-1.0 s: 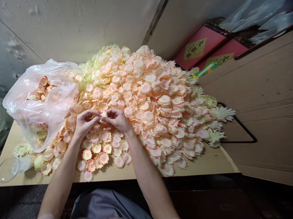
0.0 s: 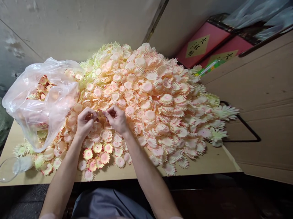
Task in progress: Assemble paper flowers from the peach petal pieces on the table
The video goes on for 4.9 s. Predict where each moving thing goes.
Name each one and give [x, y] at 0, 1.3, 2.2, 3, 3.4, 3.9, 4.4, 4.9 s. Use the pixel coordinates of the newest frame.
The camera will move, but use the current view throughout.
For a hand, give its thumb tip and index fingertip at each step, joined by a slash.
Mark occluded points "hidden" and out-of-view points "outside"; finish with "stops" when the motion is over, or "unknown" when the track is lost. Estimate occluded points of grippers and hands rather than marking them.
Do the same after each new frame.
left hand: [97, 116]/[96, 118] [102, 115]/[99, 112] [104, 118]/[100, 115] [103, 115]/[99, 115] [105, 117]/[99, 115] [96, 114]/[94, 110] [96, 115]/[92, 112] [100, 116]/[96, 114]
right hand: [103, 112]/[107, 115] [103, 113]/[105, 113] [107, 108]/[110, 111] [102, 116]/[103, 115] [103, 111]/[108, 114] [114, 103]/[117, 108] [104, 113]/[107, 109] [106, 113]/[109, 110]

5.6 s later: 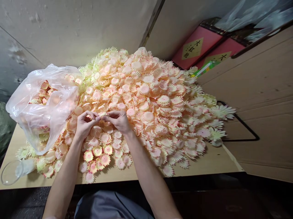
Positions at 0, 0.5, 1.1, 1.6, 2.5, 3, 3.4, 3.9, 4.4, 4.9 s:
small stack of peach paper petals: [101, 116] [100, 118] [101, 115] [102, 116] [101, 118] [101, 116] [92, 113] [101, 115] stops
left hand: [100, 119]/[93, 121] [102, 123]/[95, 122] [99, 119]/[92, 121] [100, 119]/[93, 120] [104, 124]/[97, 122] [99, 120]/[91, 122] [91, 113]/[84, 116] [97, 116]/[89, 117] [101, 120]/[94, 120] [99, 118]/[92, 120]
right hand: [102, 119]/[103, 116] [101, 119]/[103, 119] [101, 118]/[105, 112] [102, 116]/[103, 113] [100, 117]/[107, 121] [103, 117]/[107, 119] [110, 116]/[110, 118] [104, 116]/[105, 115] [102, 118]/[103, 118] [102, 118]/[102, 120]

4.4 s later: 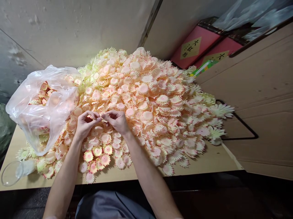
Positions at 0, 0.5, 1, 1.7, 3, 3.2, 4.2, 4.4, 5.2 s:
small stack of peach paper petals: [101, 117] [101, 116] [100, 117] [100, 116] [95, 115] [92, 111] [100, 117] [100, 119] [103, 118]
left hand: [101, 120]/[94, 121] [99, 118]/[92, 120] [100, 119]/[92, 120] [99, 120]/[92, 121] [94, 116]/[88, 118] [91, 113]/[87, 113] [97, 117]/[94, 113] [98, 118]/[95, 117] [104, 123]/[102, 115]
right hand: [101, 118]/[102, 118] [101, 118]/[102, 120] [101, 118]/[102, 120] [101, 119]/[101, 117] [108, 113]/[112, 114] [115, 108]/[113, 112] [103, 117]/[103, 116] [103, 118]/[102, 118] [106, 116]/[105, 116]

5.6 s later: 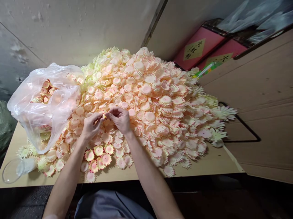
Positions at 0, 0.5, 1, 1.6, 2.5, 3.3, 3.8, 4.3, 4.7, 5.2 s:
left hand: [104, 119]/[105, 118] [103, 119]/[103, 116] [103, 120]/[101, 110] [103, 118]/[102, 114] [107, 123]/[104, 113] [106, 122]/[103, 114] [109, 122]/[106, 117] [104, 122]/[100, 111] [107, 124]/[105, 113] [107, 124]/[105, 113]
right hand: [105, 116]/[108, 114] [104, 118]/[104, 111] [104, 116]/[105, 109] [104, 117]/[104, 111] [106, 113]/[108, 112] [111, 111]/[110, 111] [119, 107]/[119, 107] [114, 111]/[113, 107] [105, 116]/[106, 113] [104, 118]/[106, 113]

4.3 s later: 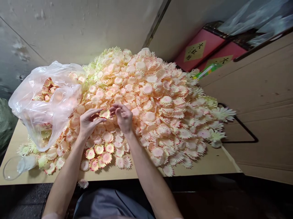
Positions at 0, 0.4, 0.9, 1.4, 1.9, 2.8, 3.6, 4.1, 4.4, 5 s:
left hand: [105, 120]/[102, 110] [108, 122]/[106, 111] [108, 122]/[106, 112] [109, 124]/[108, 112] [108, 120]/[107, 116] [104, 117]/[104, 112] [104, 116]/[103, 114] [104, 116]/[103, 113] [106, 116]/[104, 114] [107, 118]/[104, 121]
right hand: [115, 110]/[114, 106] [106, 115]/[107, 112] [105, 117]/[107, 112] [109, 111]/[108, 113] [113, 107]/[113, 111] [105, 116]/[108, 108] [105, 116]/[109, 104] [108, 114]/[105, 112] [109, 113]/[106, 110] [128, 104]/[123, 105]

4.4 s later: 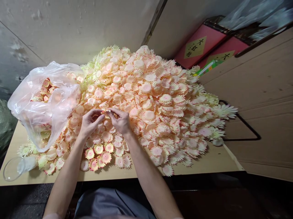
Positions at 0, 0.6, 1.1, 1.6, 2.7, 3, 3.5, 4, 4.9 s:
small stack of peach paper petals: [105, 113] [103, 116] [104, 112] [105, 113] [104, 114] [100, 112] [101, 107] [107, 108] [102, 105]
left hand: [105, 116]/[103, 113] [106, 118]/[103, 121] [103, 114]/[102, 117] [103, 115]/[102, 115] [103, 114]/[101, 116] [99, 112]/[99, 113] [100, 111]/[99, 109] [108, 109]/[105, 106] [101, 105]/[100, 104]
right hand: [108, 112]/[105, 110] [127, 103]/[122, 104] [105, 118]/[106, 107] [106, 114]/[105, 111] [118, 105]/[121, 103] [102, 112]/[102, 105] [101, 103]/[103, 110] [112, 96]/[110, 105] [104, 105]/[103, 103]

